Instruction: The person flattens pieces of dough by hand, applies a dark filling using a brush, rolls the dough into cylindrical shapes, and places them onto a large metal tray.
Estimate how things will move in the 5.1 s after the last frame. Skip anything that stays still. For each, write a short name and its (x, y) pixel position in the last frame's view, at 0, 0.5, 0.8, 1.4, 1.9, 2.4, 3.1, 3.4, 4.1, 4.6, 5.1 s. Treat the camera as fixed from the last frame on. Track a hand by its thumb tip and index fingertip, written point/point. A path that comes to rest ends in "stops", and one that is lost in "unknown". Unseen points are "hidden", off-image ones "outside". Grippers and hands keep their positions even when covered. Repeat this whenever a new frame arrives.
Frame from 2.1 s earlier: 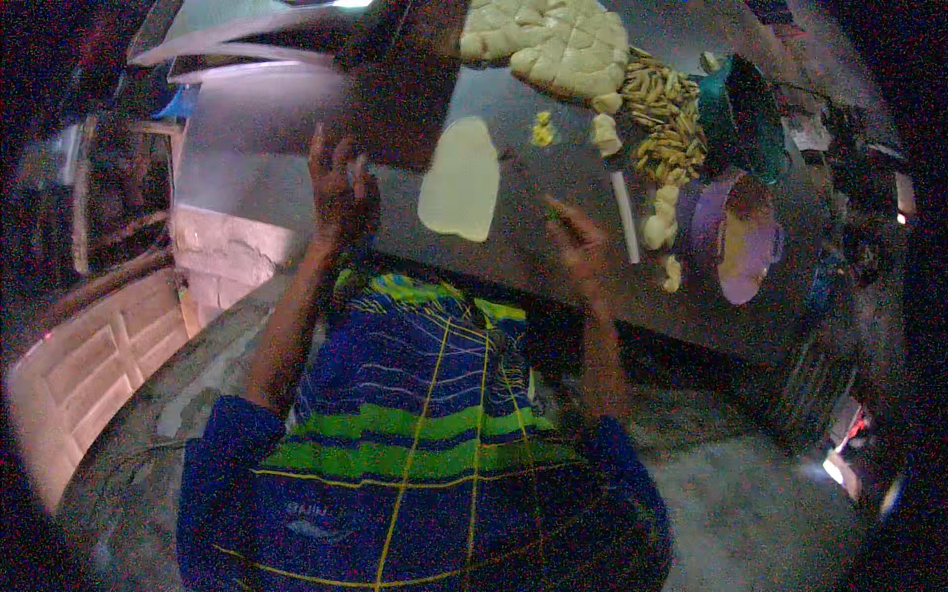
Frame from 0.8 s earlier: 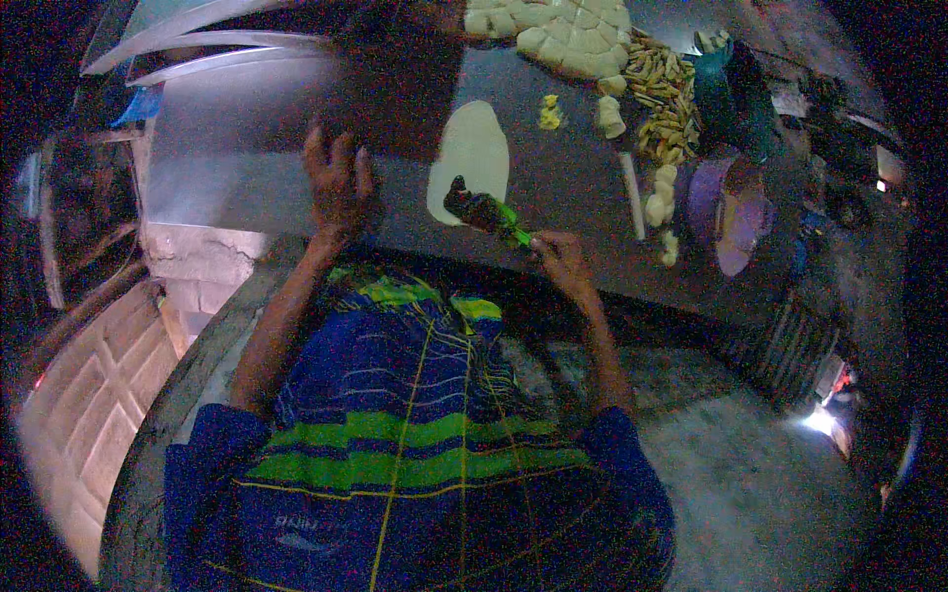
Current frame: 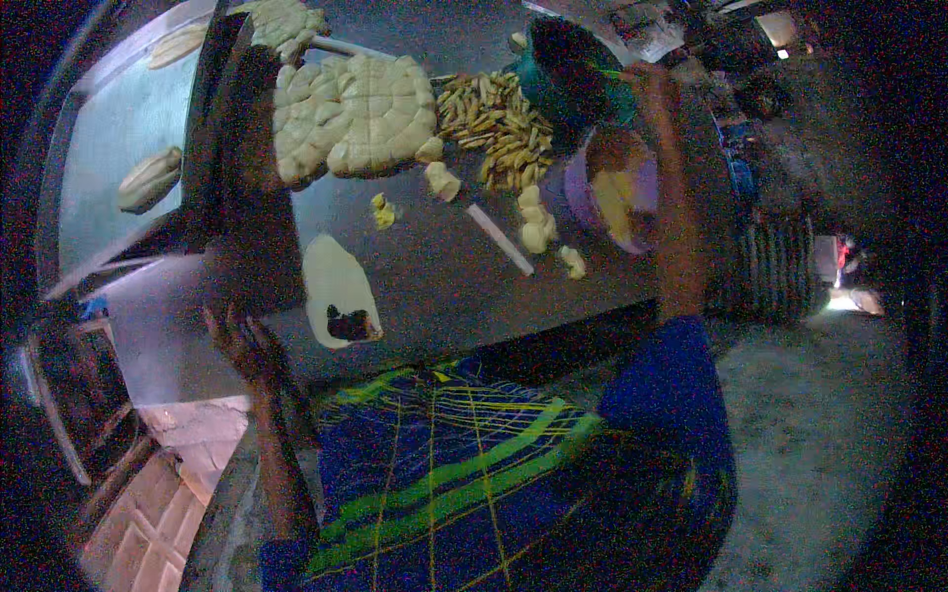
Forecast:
green-handled brush: (598, 71) (582, 85) (570, 94) stops
yellow banana strip: hidden hidden hidden hidden hidden (547, 126) (370, 283) (361, 300) (368, 299) (366, 304) hidden
left hand: (248, 316)/(234, 303) (241, 328)/(227, 319) (239, 330)/(228, 322) (240, 333)/(227, 321) (243, 334)/(230, 324) (250, 332)/(235, 322) (258, 303)/(241, 290) (266, 297)/(251, 284) (346, 341)/(352, 320) (342, 330)/(347, 308) (327, 311)/(325, 299)
right hand: (627, 77)/(634, 69) (564, 97)/(565, 94) (544, 140)/(545, 136) (543, 137)/(549, 135) (547, 134)/(547, 125) (556, 131)/(563, 127) (384, 283)/(375, 270) (383, 303)/(372, 294) (410, 320)/(395, 311) (396, 309)/(389, 304) (392, 292)/(380, 279)

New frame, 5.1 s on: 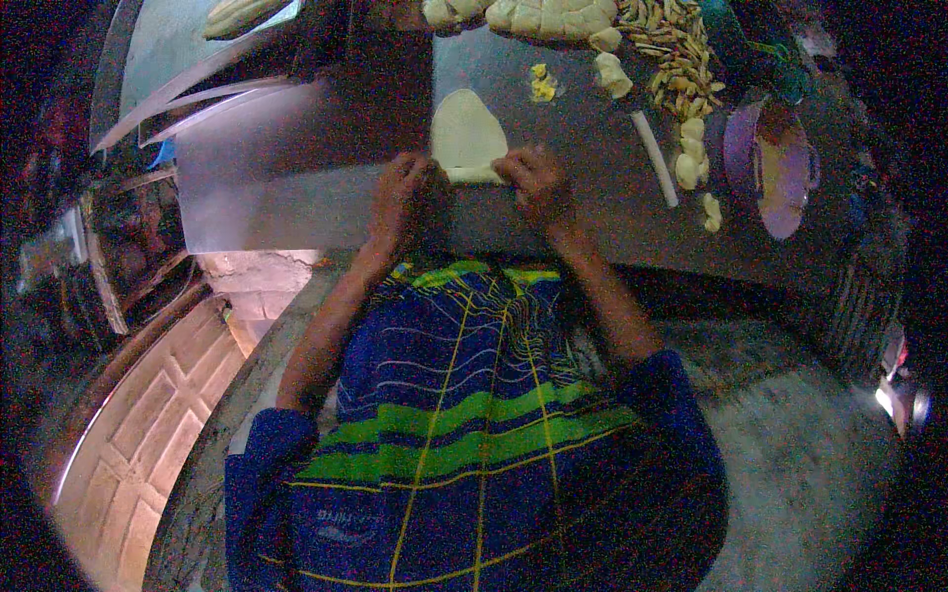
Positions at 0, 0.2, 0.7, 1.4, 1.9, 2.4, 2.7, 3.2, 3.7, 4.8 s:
piece of dough: (470, 144) (470, 146) (457, 148) (443, 154) (439, 142) (434, 148) (428, 146) (425, 145) (434, 145) (320, 180)
left hand: (431, 178)/(431, 165) (431, 199)/(435, 183) (433, 217)/(426, 181) (468, 256)/(435, 207) (471, 230)/(430, 175) (459, 226)/(418, 173) (461, 201)/(414, 157) (441, 171)/(406, 142) (421, 169)/(409, 148) (309, 188)/(301, 177)
right hand: (508, 175)/(498, 158) (518, 189)/(500, 163) (521, 199)/(499, 177) (464, 246)/(473, 203) (452, 222)/(466, 173) (452, 219)/(470, 165) (446, 193)/(462, 140) (441, 153)/(438, 103) (462, 136)/(456, 118) (348, 165)/(339, 155)

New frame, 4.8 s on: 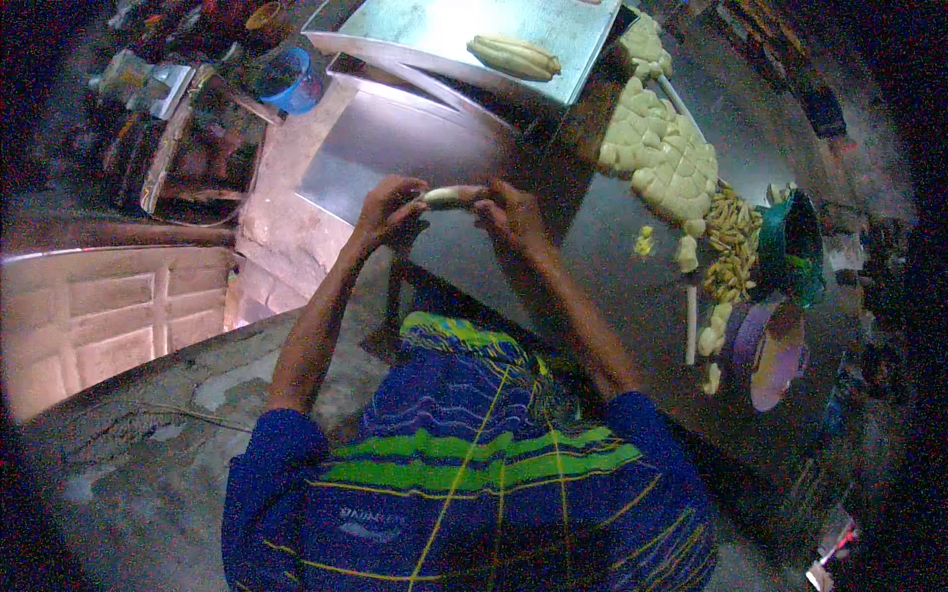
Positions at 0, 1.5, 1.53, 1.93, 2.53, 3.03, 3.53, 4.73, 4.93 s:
piece of dough: (452, 197) (476, 198) stops
piece of dough: (711, 379) (665, 337) (658, 330) (612, 296) (587, 284) (582, 271) (586, 273) (594, 275) (601, 276)
white rolling pin: (690, 324) (690, 324) (690, 324) (690, 324) (690, 324) (690, 324) (690, 324) (717, 317) (664, 289)
left hand: (421, 202)/(418, 188) (636, 340)/(646, 316) (634, 337)/(642, 315) (589, 298)/(589, 284) (565, 279)/(569, 250) (547, 270)/(571, 259) (555, 299)/(572, 265) (581, 348)/(609, 304) (590, 318)/(605, 269)
right hand: (474, 201)/(469, 189) (650, 348)/(668, 330) (641, 343)/(661, 324) (597, 309)/(612, 288) (579, 298)/(595, 273) (579, 291)/(585, 267) (557, 302)/(595, 270) (705, 340)/(718, 329) (657, 316)/(665, 298)

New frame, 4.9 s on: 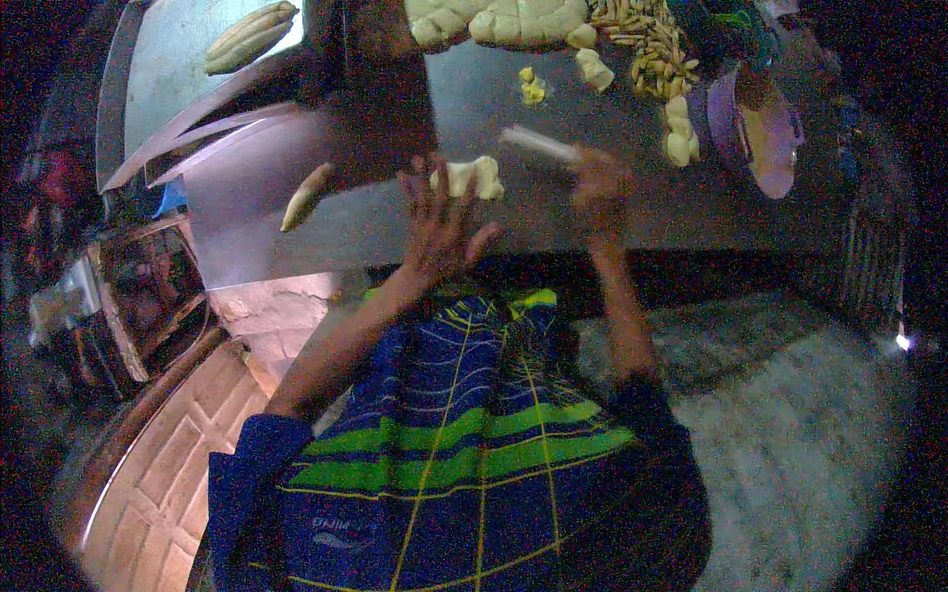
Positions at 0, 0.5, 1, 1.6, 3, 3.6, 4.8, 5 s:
piece of dough: (468, 179) (470, 197) (470, 197) (470, 197) (470, 197) (476, 196) (447, 225) (447, 225)
white rolling pin: (548, 147) (471, 195) (478, 208) (467, 186) (477, 143) (482, 229) (474, 208) (468, 225)
left hand: (495, 222)/(472, 166) (448, 181)/(422, 158) (452, 205)/(420, 173) (441, 160)/(433, 128) (459, 108)/(443, 66) (477, 194)/(490, 157) (446, 196)/(432, 168) (448, 217)/(427, 181)
right hand: (580, 167)/(576, 144) (520, 210)/(495, 184) (515, 214)/(506, 186) (470, 147)/(491, 100) (505, 155)/(491, 132) (505, 276)/(499, 233) (513, 218)/(494, 195) (511, 237)/(493, 217)

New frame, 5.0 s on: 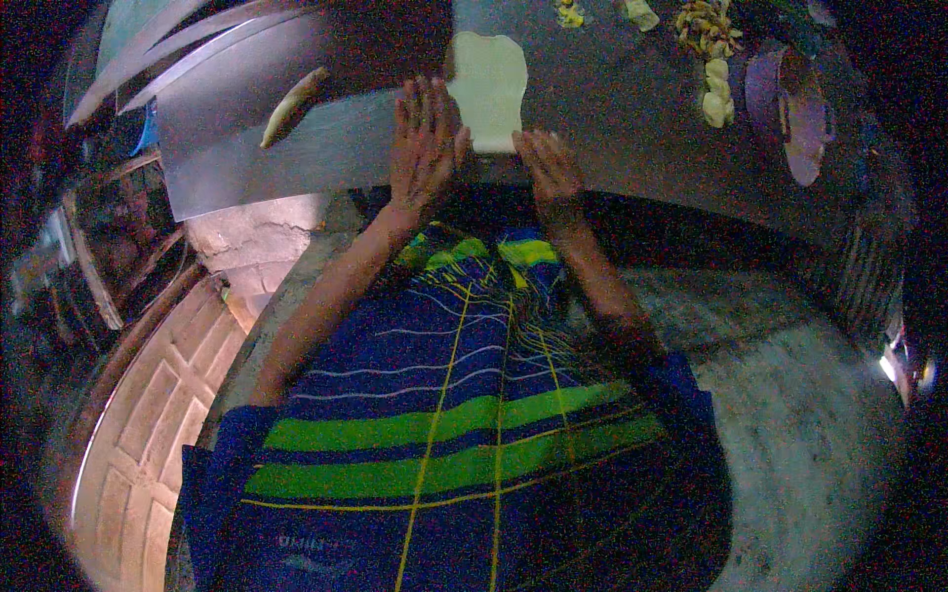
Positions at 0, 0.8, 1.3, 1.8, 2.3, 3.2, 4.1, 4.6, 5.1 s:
green-handled brush: (810, 28) (810, 28) (810, 28) (810, 28) (810, 28) outside (782, 18) (761, 19) outside
white rolling pin: (486, 144) (478, 107) (497, 61) (491, 52) (677, 112) (726, 116) stops
right hand: (535, 161)/(519, 135) (486, 94)/(527, 48) outside (524, 74)/(530, 56) (660, 147)/(682, 135) (764, 10)/(764, 12) (786, 37)/(779, 23) (771, 19)/(771, 17) outside

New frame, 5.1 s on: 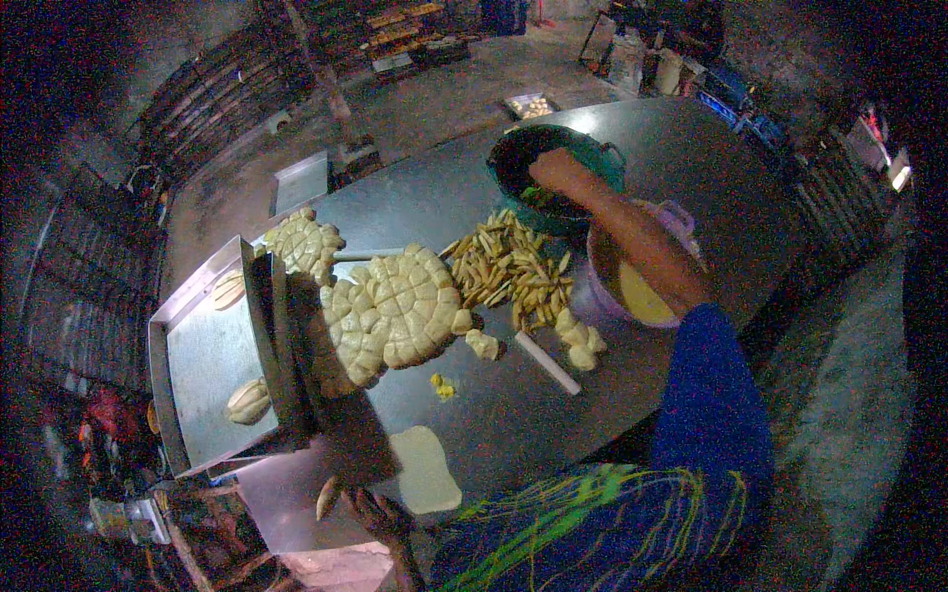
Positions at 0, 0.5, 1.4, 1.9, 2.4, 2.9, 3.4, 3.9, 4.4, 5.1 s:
green-handled brush: (536, 194) (538, 184) (451, 468) (446, 449) (473, 453) (467, 418) (556, 177) (563, 180) stops
yellow banana strip: hidden hidden hidden hidden hidden hidden hidden hidden (480, 341) (421, 456)
left hand: (377, 498)/(358, 493) (374, 501)/(355, 496) (368, 478)/(354, 468) (370, 462)/(356, 453) (374, 456)/(359, 448) (364, 470)/(351, 459) (350, 484)/(336, 473) (352, 484)/(338, 473) (356, 472)/(341, 463) (373, 464)/(359, 452)
right hand: (541, 177)/(542, 175) (553, 192)/(544, 187) (489, 459)/(479, 452) (500, 447)/(478, 436) (535, 451)/(505, 450) (535, 415)/(517, 403) (578, 156)/(581, 148) (561, 221)/(562, 213) (491, 335)/(495, 329) (442, 455)/(444, 447)

